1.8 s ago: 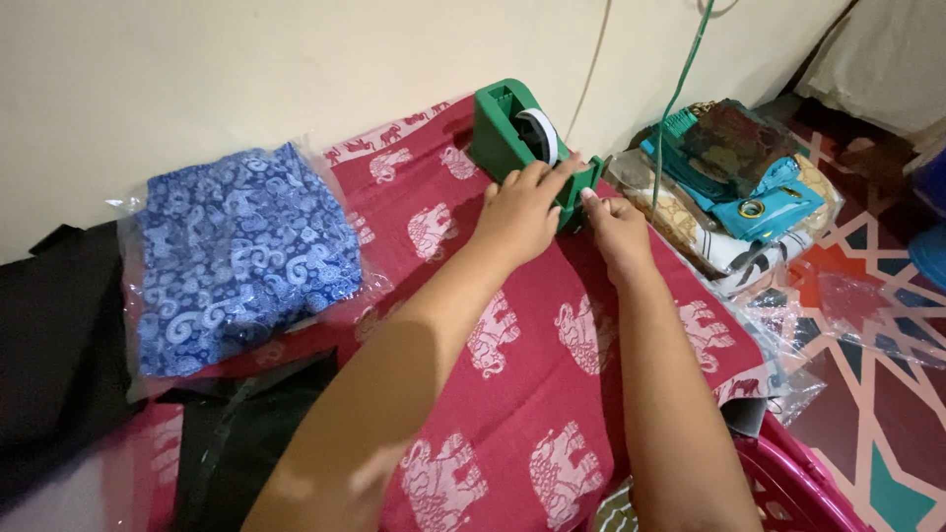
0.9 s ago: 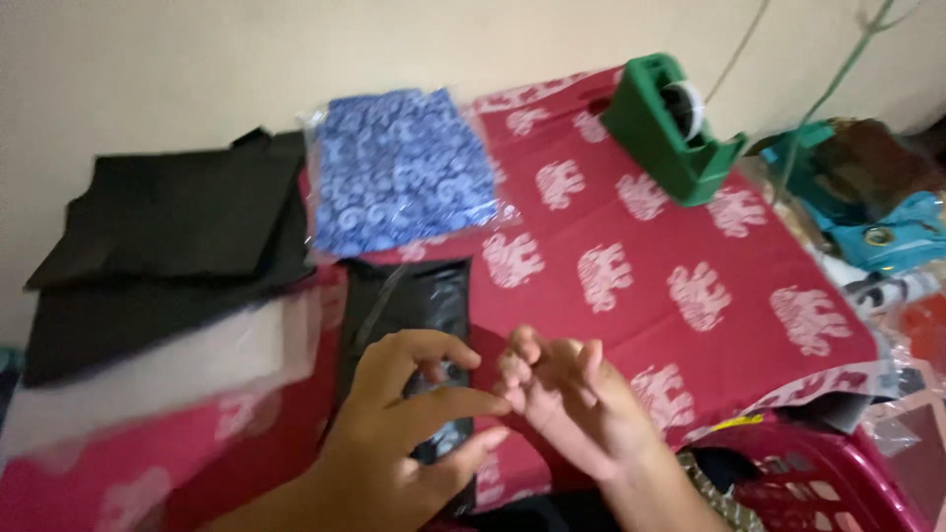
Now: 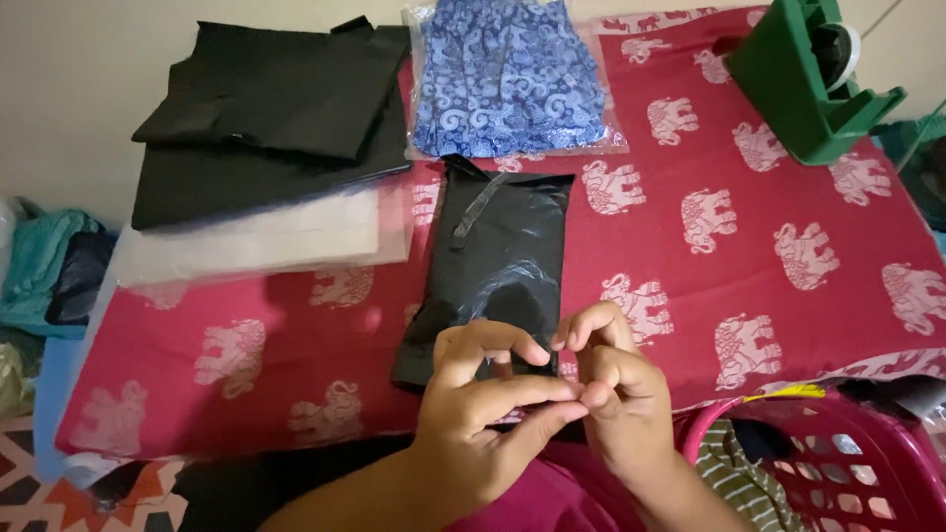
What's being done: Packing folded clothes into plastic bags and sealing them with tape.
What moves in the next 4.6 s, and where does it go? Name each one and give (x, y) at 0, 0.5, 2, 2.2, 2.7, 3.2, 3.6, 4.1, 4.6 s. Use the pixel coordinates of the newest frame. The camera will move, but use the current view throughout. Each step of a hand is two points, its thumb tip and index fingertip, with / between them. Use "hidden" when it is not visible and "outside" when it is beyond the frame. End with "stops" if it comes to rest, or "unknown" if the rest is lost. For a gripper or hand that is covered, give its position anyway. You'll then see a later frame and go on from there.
black wrapped parcel: (495, 273) (495, 273) (496, 296) (497, 298) (498, 287) (494, 279) (494, 275) (496, 273) (497, 268)
strip of clear tape: (569, 369) (615, 321) hidden hidden hidden hidden hidden hidden hidden
left hand: (574, 410)/(571, 394) (475, 400)/(491, 366) (432, 410)/(456, 380) (425, 404)/(456, 377) (431, 374)/(428, 362) (434, 364)/(425, 357) (435, 360)/(429, 347) (439, 353)/(435, 344) (444, 352)/(439, 349)
right hand: (591, 388)/(599, 409) (626, 349)/(640, 376) (571, 440)/(625, 424) (566, 442)/(619, 427) (582, 406)/(618, 418) (613, 353)/(576, 358) (625, 347)/(594, 361) (517, 441)/(562, 425) (545, 300)/(502, 312)

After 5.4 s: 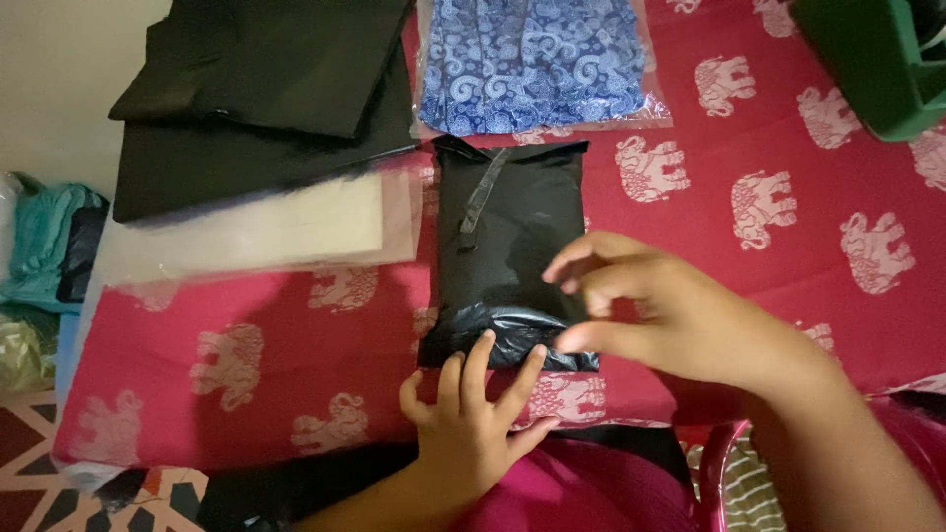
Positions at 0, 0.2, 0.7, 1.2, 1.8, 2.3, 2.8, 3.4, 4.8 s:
black wrapped parcel: (508, 254) (507, 253) (499, 249) (497, 246) (507, 256) (506, 273) (527, 301) (512, 357) outside
strip of clear tape: (559, 307) (520, 309) (505, 300) (500, 297) (518, 301) hidden hidden hidden hidden
left hand: (554, 414)/(538, 348) (554, 416)/(534, 351) (549, 416)/(534, 346) (551, 427)/(532, 348) (551, 426)/(530, 346) (475, 413)/(458, 338) (393, 348)/(409, 302) (344, 330)/(370, 310) outside
right hand: (566, 347)/(628, 340) (526, 349)/(560, 325) (520, 336)/(529, 291) (519, 328)/(530, 270) (524, 258)/(540, 200) (565, 297)/(569, 225) (673, 348)/(653, 278) (648, 289)/(629, 287) (620, 160)/(593, 179)

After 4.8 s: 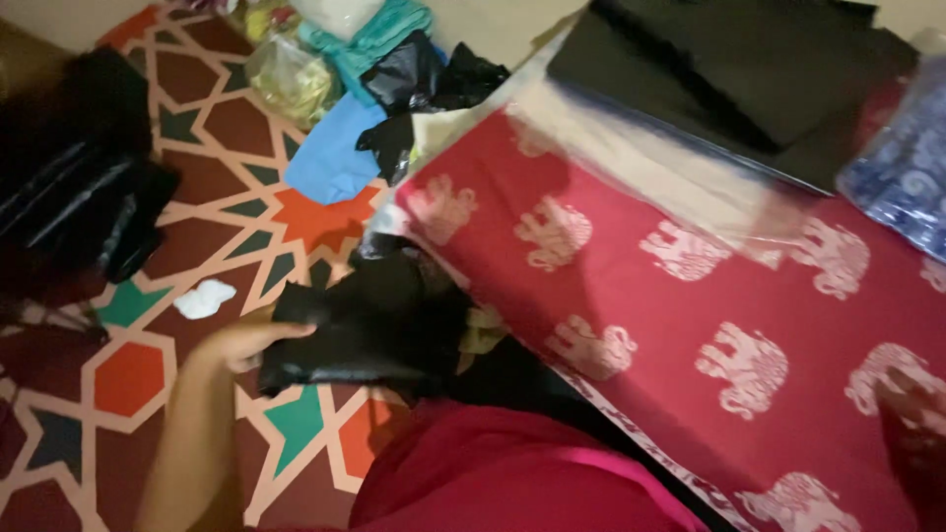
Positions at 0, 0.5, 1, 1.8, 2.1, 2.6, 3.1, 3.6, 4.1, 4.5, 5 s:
black wrapped parcel: (362, 337) (386, 291) (393, 313) hidden hidden hidden hidden hidden hidden hidden hidden
black plastic bag: (754, 66) (754, 66) (754, 66) (754, 66) (728, 45) (771, 19) (641, 39) (693, 96) (485, 207) (499, 209) (357, 222)
left hand: (310, 333)/(309, 308) (368, 299)/(362, 306) (436, 346)/(441, 342) (783, 167)/(793, 89) (837, 149)/(816, 97) (812, 84)/(775, 10) (585, 222)/(534, 148) (485, 155)/(555, 147) (376, 205)/(404, 217) (409, 225)/(393, 245) (221, 221)/(211, 205)

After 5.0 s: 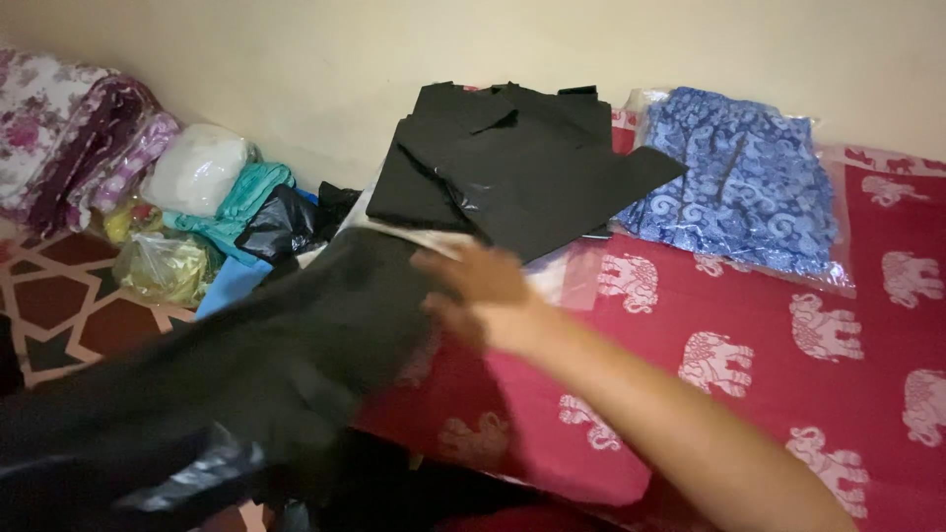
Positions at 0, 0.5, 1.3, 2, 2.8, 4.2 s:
black plastic bag: (236, 392) (359, 403) (775, 440) (841, 497) (681, 422) (649, 407)
right hand: (434, 300)/(420, 255) outside/(408, 376) (848, 506)/(811, 477) outside outside (702, 280)/(704, 221)

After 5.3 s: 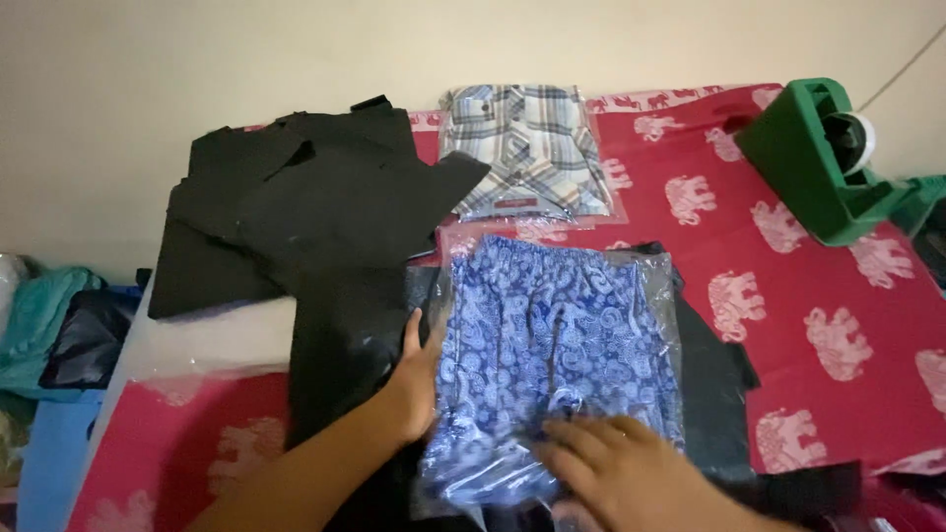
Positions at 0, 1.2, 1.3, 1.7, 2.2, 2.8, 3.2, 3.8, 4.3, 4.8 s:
blue paisley garment in clear bag: (554, 362) (631, 418) (624, 411) (637, 418) (599, 437) (637, 431) (641, 415) (605, 425) (623, 444) (602, 442)
left hand: (441, 323)/(419, 314) (496, 428)/(525, 356) (485, 477)/(551, 427) (543, 519)/(586, 480) outside/(599, 474) (576, 474)/(602, 387) (586, 471)/(607, 395) (550, 477)/(527, 422) (514, 383)/(571, 367) (502, 368)/(512, 366)
right hand: (567, 489)/(544, 443) (730, 350)/(715, 347) (735, 358)/(721, 351) (712, 362)/(700, 344) (663, 466)/(597, 420) (727, 362)/(664, 335) (731, 377)/(714, 349) (622, 497)/(573, 444) outside outside

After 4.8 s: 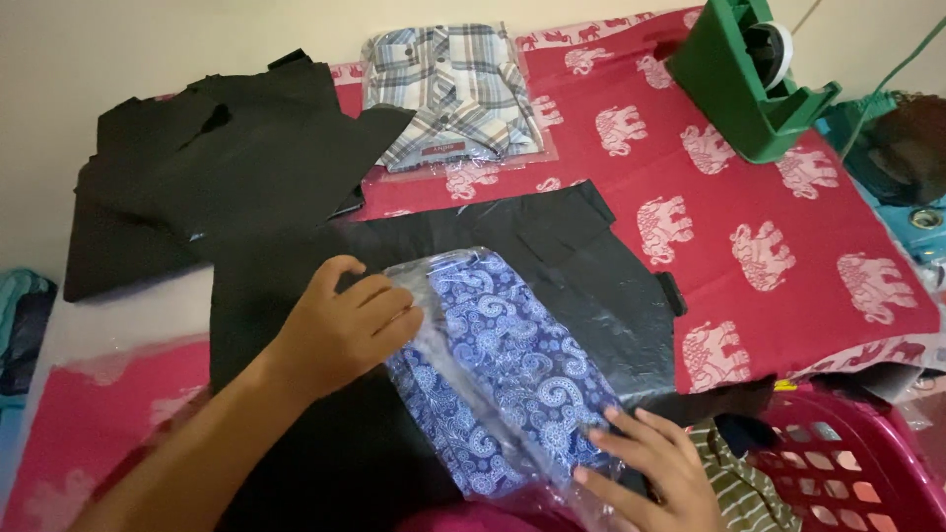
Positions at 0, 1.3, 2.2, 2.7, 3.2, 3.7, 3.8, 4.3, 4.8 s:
blue paisley garment in clear bag: (500, 369) (492, 364) (414, 352) (409, 353) (371, 366) (467, 349) (474, 353) (409, 356) (396, 353)
left hand: (407, 314)/(414, 310) (409, 346)/(400, 340) (346, 347)/(316, 295) (362, 366)/(334, 311) (363, 368)/(344, 282) (460, 361)/(459, 293) (439, 356)/(439, 309) (431, 412)/(385, 334) (467, 465)/(458, 386)
right hand: (585, 496)/(573, 474) (570, 468)/(561, 459) (447, 373)/(424, 304) (389, 426)/(369, 345) (392, 389)/(360, 312) (522, 326)/(515, 271) (529, 333)/(537, 265) (458, 397)/(448, 292) (410, 353)/(379, 307)

